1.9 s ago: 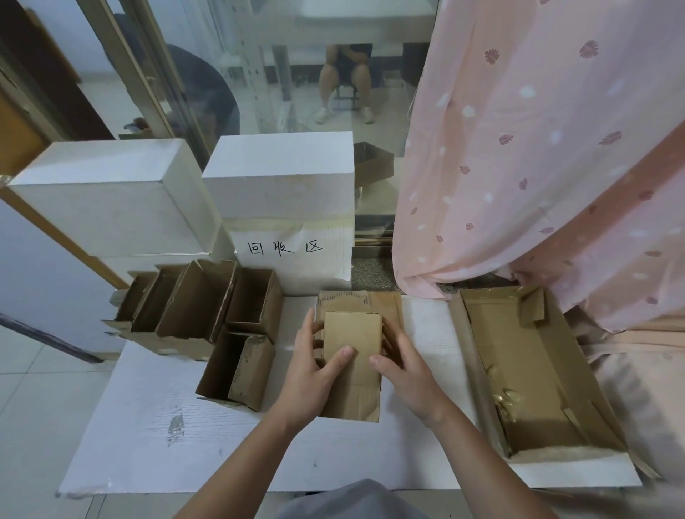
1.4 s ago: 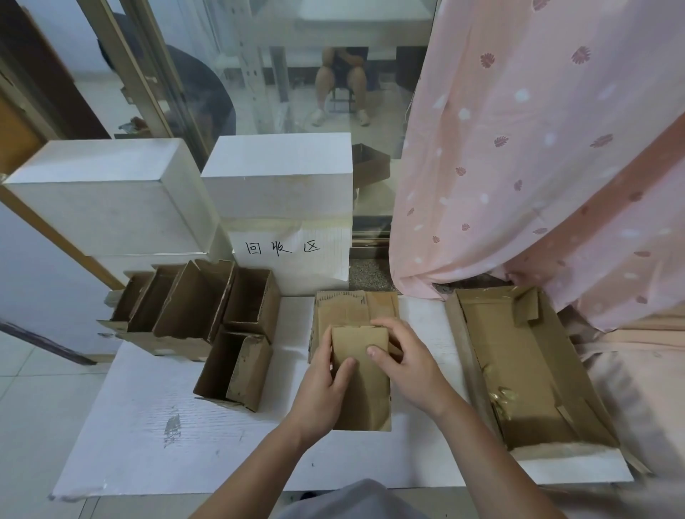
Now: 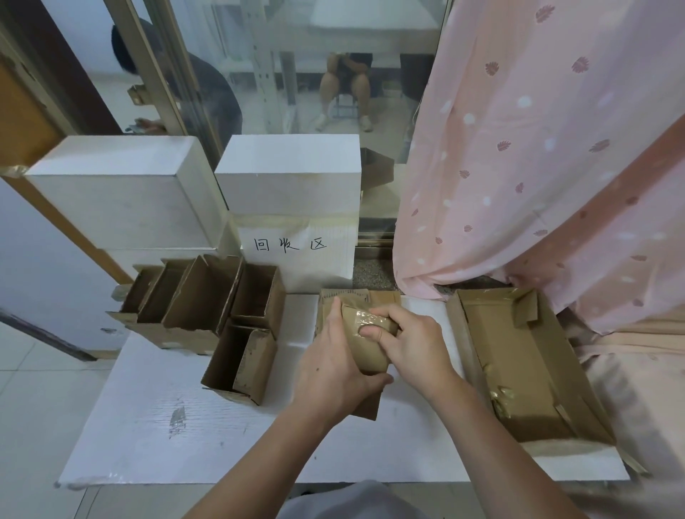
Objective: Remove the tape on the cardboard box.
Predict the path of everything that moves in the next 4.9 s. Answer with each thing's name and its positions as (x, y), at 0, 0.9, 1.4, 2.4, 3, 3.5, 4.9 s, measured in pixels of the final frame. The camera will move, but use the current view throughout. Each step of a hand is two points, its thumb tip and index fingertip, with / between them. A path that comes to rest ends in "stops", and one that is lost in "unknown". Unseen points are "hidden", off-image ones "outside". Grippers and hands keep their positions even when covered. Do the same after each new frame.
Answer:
small brown cardboard box: (361, 353) (355, 346) (343, 344) (342, 353) (344, 356) (352, 357) (342, 356)
strip of clear tape: (372, 320) (360, 320) (355, 320) (344, 321) (362, 309) (365, 333) (349, 338)
left hand: (394, 374)/(335, 293) (378, 364)/(334, 295) (368, 343)/(324, 292) (369, 355)/(320, 299) (371, 361)/(325, 305) (378, 366)/(334, 303) (351, 381)/(338, 332)
right hand: (360, 328)/(368, 312) (374, 319)/(371, 319) (354, 335)/(349, 320) (354, 329)/(353, 333) (367, 317)/(363, 320) (381, 330)/(362, 327) (358, 339)/(350, 337)

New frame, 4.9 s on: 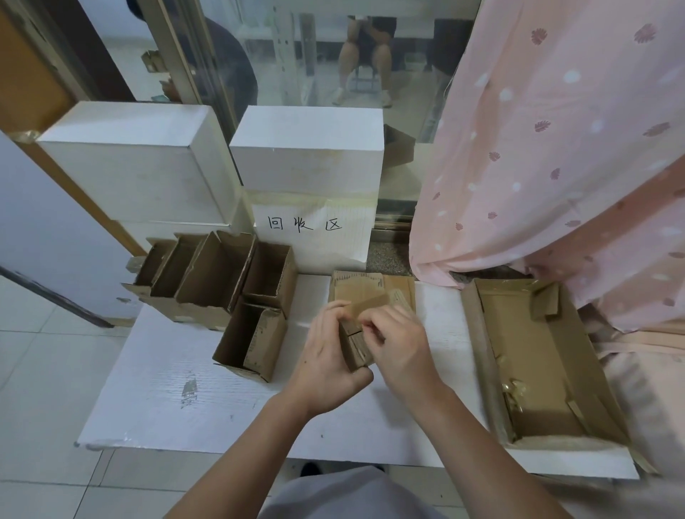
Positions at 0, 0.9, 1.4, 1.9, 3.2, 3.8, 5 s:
small brown cardboard box: (356, 342) (356, 347) (354, 336) (351, 333) (345, 338) (347, 337) (334, 348)
strip of clear tape: (364, 324) (358, 330) (356, 325) (351, 324) (351, 325) (364, 322) (350, 327)
left hand: (364, 368)/(353, 318) (372, 377)/(352, 313) (370, 363)/(349, 303) (372, 360)/(341, 297) (353, 369)/(331, 314) (352, 370)/(330, 316) (352, 372)/(332, 321)
right hand: (373, 326)/(365, 324) (372, 336)/(374, 345) (359, 329)/(363, 317) (351, 327)/(352, 332) (354, 329)/(355, 327) (362, 327)/(368, 319) (355, 339)/(352, 336)

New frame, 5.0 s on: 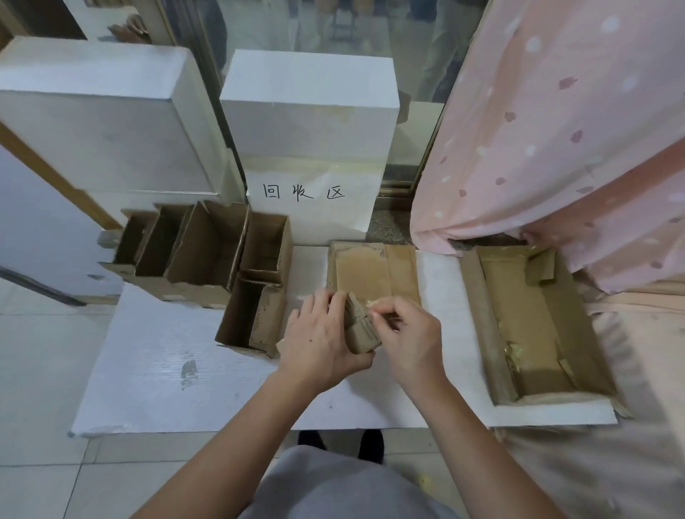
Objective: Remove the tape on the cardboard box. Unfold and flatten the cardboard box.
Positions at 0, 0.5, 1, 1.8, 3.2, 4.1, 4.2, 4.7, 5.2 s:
small brown cardboard box: (353, 326) (389, 327) (483, 330) (500, 338) (491, 338) (514, 322) (513, 323) (518, 332) (506, 339)
strip of clear tape: (370, 305) (433, 308) (498, 311) (514, 316) (507, 318) (534, 335) (531, 334) hidden hidden
left hand: (373, 350)/(347, 299) (412, 346)/(380, 298) (502, 356)/(461, 298) (515, 365)/(492, 303) (500, 367)/(482, 304) (528, 350)/(512, 287) (525, 352)/(511, 288) (528, 363)/(515, 300) (502, 312)/(454, 290)
right hand: (375, 317)/(373, 314) (407, 316)/(401, 314) (505, 315)/(505, 316) (521, 323)/(523, 318) (506, 325)/(512, 319) (538, 342)/(540, 342) (539, 342)/(538, 339) (526, 363)/(529, 295) (534, 355)/(529, 299)

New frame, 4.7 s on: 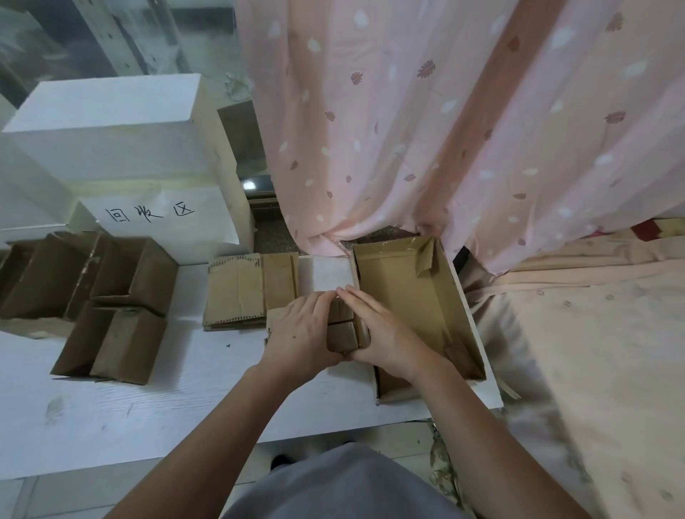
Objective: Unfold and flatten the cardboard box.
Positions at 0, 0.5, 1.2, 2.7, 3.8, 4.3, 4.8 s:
small brown cardboard box: (335, 326) (303, 336) (255, 340) (247, 335) (239, 313) stops
left hand: (350, 356)/(335, 294) (273, 309)/(259, 292) (228, 356)/(211, 307) (235, 368)/(190, 298) (227, 330)/(191, 275) (221, 323)/(181, 282) (183, 312)/(181, 277)
right hand: (344, 357)/(337, 287) (335, 348)/(332, 292) (283, 342)/(285, 296) (266, 368)/(290, 296) (255, 310)/(278, 258) (249, 316)/(269, 263) (282, 291)/(284, 262)

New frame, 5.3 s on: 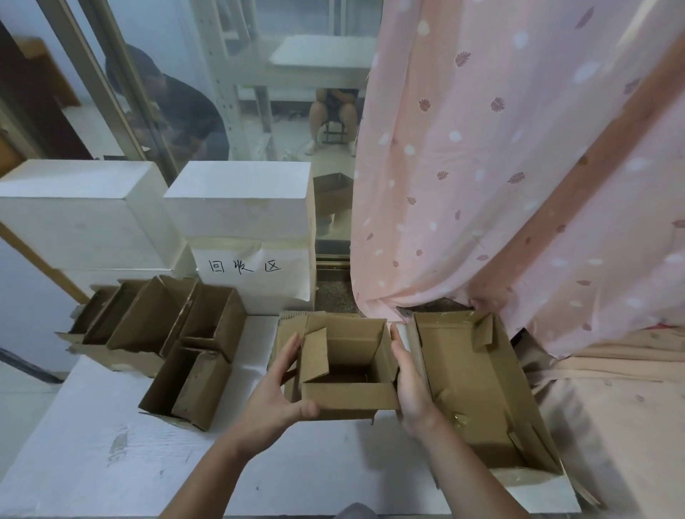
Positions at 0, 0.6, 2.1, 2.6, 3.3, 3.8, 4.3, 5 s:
small brown cardboard box: (347, 368) (331, 365) (328, 376) (297, 378) (293, 415) (321, 420) (319, 339) (316, 343)
left hand: (326, 406)/(304, 331) (316, 379)/(293, 323) (287, 357)/(283, 313) (258, 362)/(233, 316) (274, 418)/(241, 347) (299, 424)/(280, 367) (297, 344)/(288, 316) (311, 387)/(306, 334)
right hand: (387, 339)/(384, 323) (370, 380)/(386, 327) (352, 378)/(381, 334) (321, 390)/(343, 333) (315, 423)/(339, 366) (350, 423)/(363, 383) (345, 341)/(354, 319) (314, 364)/(329, 331)

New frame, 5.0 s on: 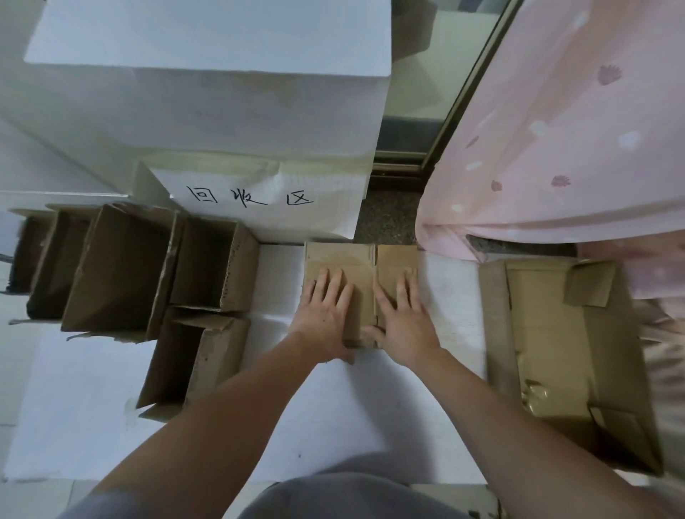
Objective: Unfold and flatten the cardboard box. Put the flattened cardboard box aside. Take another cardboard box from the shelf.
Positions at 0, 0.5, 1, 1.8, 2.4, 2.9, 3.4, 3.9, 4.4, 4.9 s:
small brown cardboard box: (361, 294) (360, 297) (361, 296) (372, 284) stops
small brown cardboard box: (194, 364) (194, 364) (194, 364) (194, 364) (194, 364) (197, 364) (181, 425) (175, 456) (291, 415) (321, 385)
left hand: (356, 354)/(347, 281) (347, 345)/(347, 288) (355, 334)/(346, 281) (212, 413)/(201, 363) (116, 442)/(122, 382) (159, 440)/(151, 377) (126, 457)/(120, 407) (116, 470)/(117, 431) outside/(261, 416) (266, 426)/(268, 380)
right hand: (361, 327)/(379, 279) (366, 343)/(379, 286) (377, 320)/(380, 284) (255, 392)/(242, 329) (173, 464)/(218, 386) (169, 442)/(203, 378) (171, 474)/(191, 437) outside/(150, 508) (244, 495)/(328, 426) (333, 467)/(379, 392)

